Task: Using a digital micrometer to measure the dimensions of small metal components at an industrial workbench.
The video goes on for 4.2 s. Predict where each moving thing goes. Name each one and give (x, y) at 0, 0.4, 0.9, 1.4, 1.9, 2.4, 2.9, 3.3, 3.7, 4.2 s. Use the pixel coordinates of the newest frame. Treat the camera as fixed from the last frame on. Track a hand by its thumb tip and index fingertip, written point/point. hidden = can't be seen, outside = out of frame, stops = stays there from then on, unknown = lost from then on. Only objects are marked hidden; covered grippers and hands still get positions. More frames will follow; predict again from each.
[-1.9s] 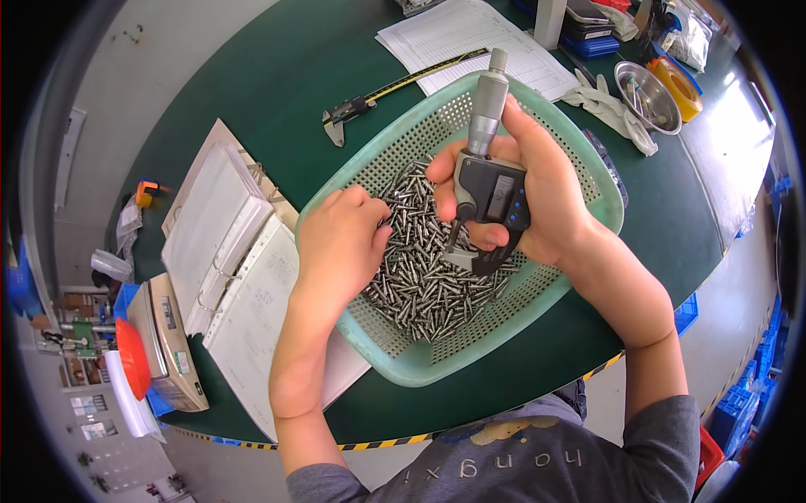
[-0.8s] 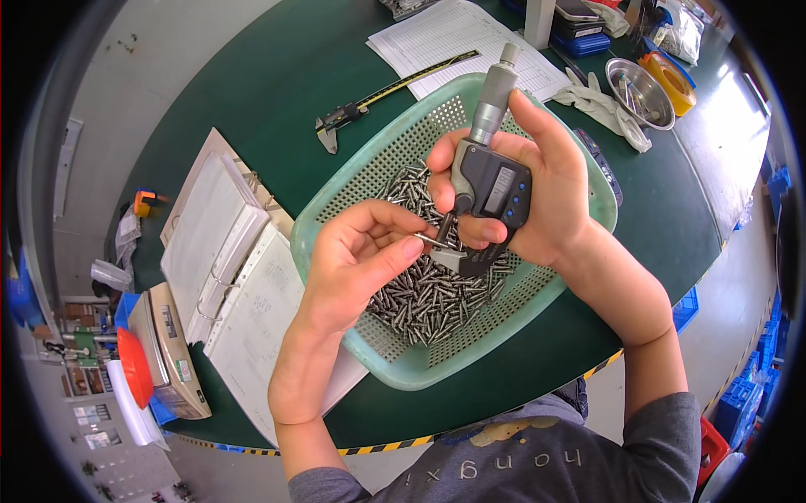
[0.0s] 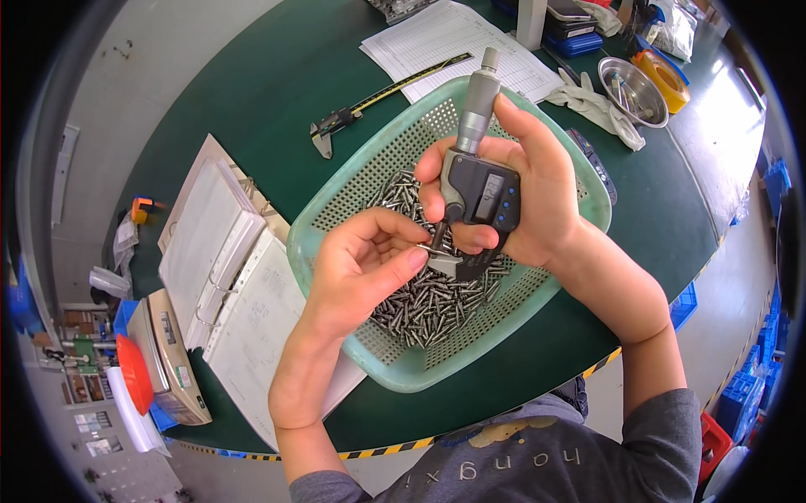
small metal pin: hidden hidden hidden (406, 222) (425, 243) (428, 249) (433, 253) hidden hidden hidden
left hand: (423, 256)/(419, 234) (419, 257)/(419, 233) (375, 233)/(382, 214) (396, 231)/(389, 224) (410, 248)/(406, 229) (413, 255)/(410, 233) (417, 258)/(418, 238) (365, 249)/(359, 232) (365, 248)/(361, 241) (416, 253)/(416, 227)

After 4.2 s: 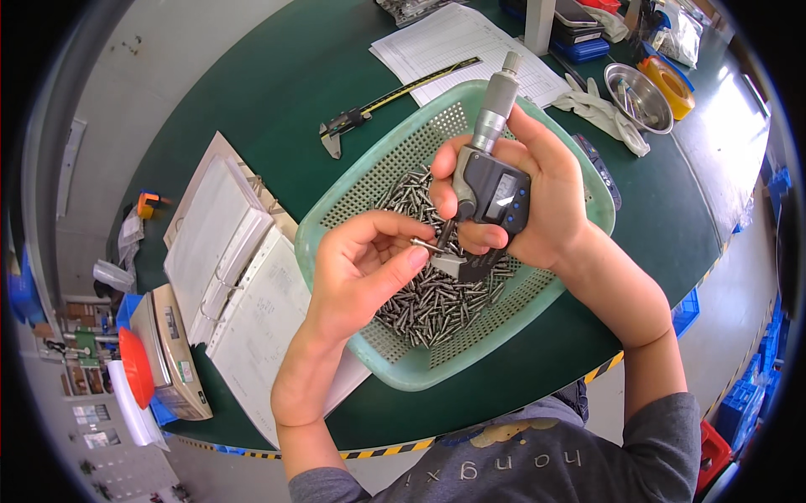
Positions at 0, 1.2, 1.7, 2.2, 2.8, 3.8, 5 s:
left hand: (422, 253)/(423, 227) (428, 254)/(428, 234) (367, 243)/(366, 227) (369, 245)/(370, 239) (424, 257)/(414, 249) (429, 258)/(422, 243) (407, 245)/(401, 233)
right hand: (512, 100)/(444, 165) (515, 90)/(441, 173) (510, 93)/(438, 171) (507, 95)/(438, 171) (504, 102)/(437, 178) (501, 98)/(433, 178) (505, 97)/(439, 174)

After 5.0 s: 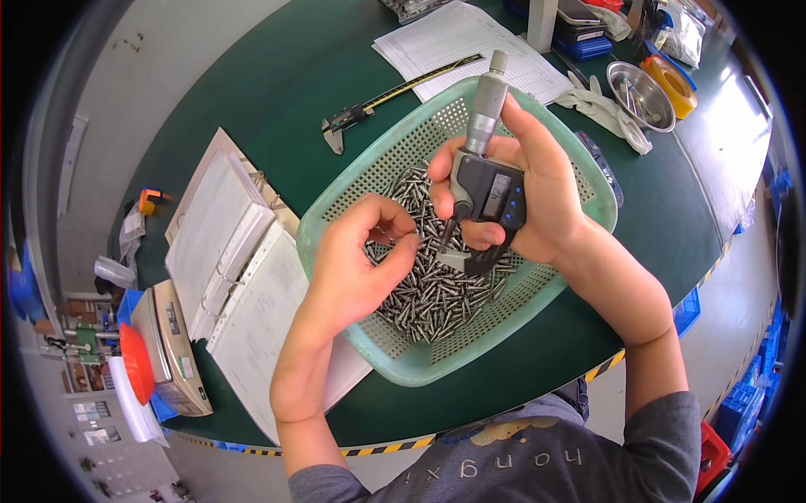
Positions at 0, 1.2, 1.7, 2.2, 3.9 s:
small metal pin: (411, 235) (436, 241) (439, 246) hidden hidden
left hand: (409, 241)/(403, 229) (418, 244)/(419, 224) (422, 249)/(422, 230) (385, 201)/(384, 193) (422, 250)/(422, 230)

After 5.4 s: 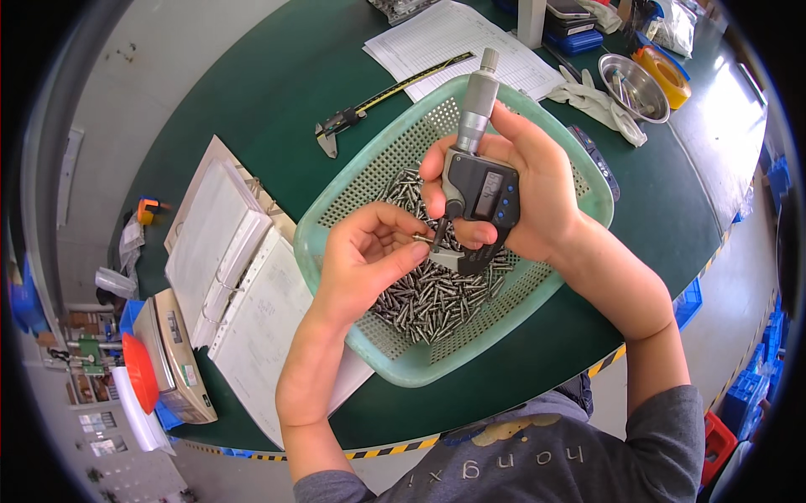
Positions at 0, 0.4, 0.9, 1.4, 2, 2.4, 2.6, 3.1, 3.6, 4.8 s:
small metal pin: hidden hidden hidden hidden hidden (405, 231) (424, 230) (433, 254) stops
left hand: (424, 248)/(417, 227) (425, 257)/(421, 233) (420, 249)/(418, 228) (424, 253)/(424, 231) (389, 246)/(381, 227) (397, 241)/(392, 240) (417, 238)/(411, 244) (423, 259)/(417, 259) (422, 255)/(415, 255) (422, 257)/(424, 245)

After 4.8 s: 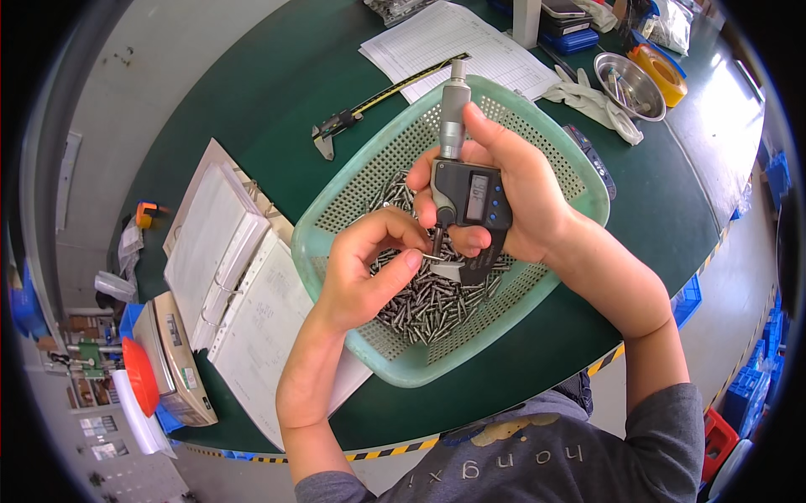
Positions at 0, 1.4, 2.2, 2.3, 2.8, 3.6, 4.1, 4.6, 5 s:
small metal pin: hidden (411, 225) (428, 249) (428, 249) (427, 251) (435, 253) hidden hidden hidden
small metal pin: hidden hidden hidden hidden hidden hidden hidden (418, 229) (426, 244)
left hand: (417, 259)/(419, 248) (398, 229)/(396, 233) (420, 254)/(413, 217) (421, 256)/(409, 220) (421, 261)/(410, 225) (419, 257)/(414, 245) (388, 247)/(379, 230) (405, 237)/(403, 231) (409, 248)/(413, 229)
right hand: (474, 104)/(420, 183) (473, 113)/(420, 181) (476, 115)/(421, 180) (476, 113)/(421, 180) (471, 98)/(426, 181) (478, 95)/(425, 182) (484, 97)/(423, 170) (482, 107)/(422, 176) (489, 95)/(429, 167)

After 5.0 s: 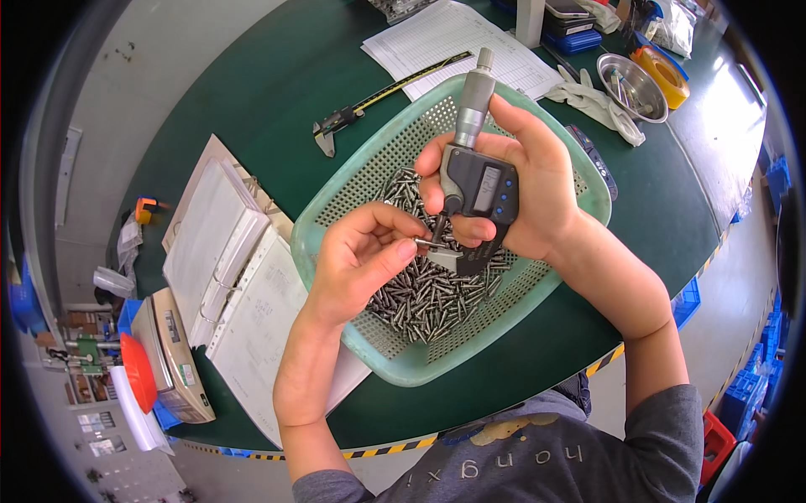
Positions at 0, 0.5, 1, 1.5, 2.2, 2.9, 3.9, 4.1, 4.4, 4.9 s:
digital micrometer: (475, 174) (472, 179) (473, 183) (467, 175) (463, 184) (491, 175) (494, 174) (494, 176) (486, 177) (459, 197)
small metal pin: (428, 243) (428, 250) (436, 254) (435, 248) (433, 246) (461, 242) (469, 242) (471, 245) (465, 250) (440, 260)
left hand: (411, 246)/(415, 227) (409, 252)/(411, 233) (417, 257)/(420, 239) (420, 254)/(418, 234) (419, 246)/(412, 235) (448, 243)/(443, 232) (461, 247)/(456, 236) (460, 251)/(458, 239) (453, 252)/(454, 239) (433, 257)/(428, 246)
right hand: (495, 93)/(433, 164) (486, 89)/(428, 175) (488, 92)/(428, 179) (488, 87)/(422, 172) (479, 98)/(424, 181) (510, 90)/(452, 167) (519, 86)/(458, 164) (516, 95)/(454, 168) (514, 97)/(446, 161) (484, 145)/(430, 188)

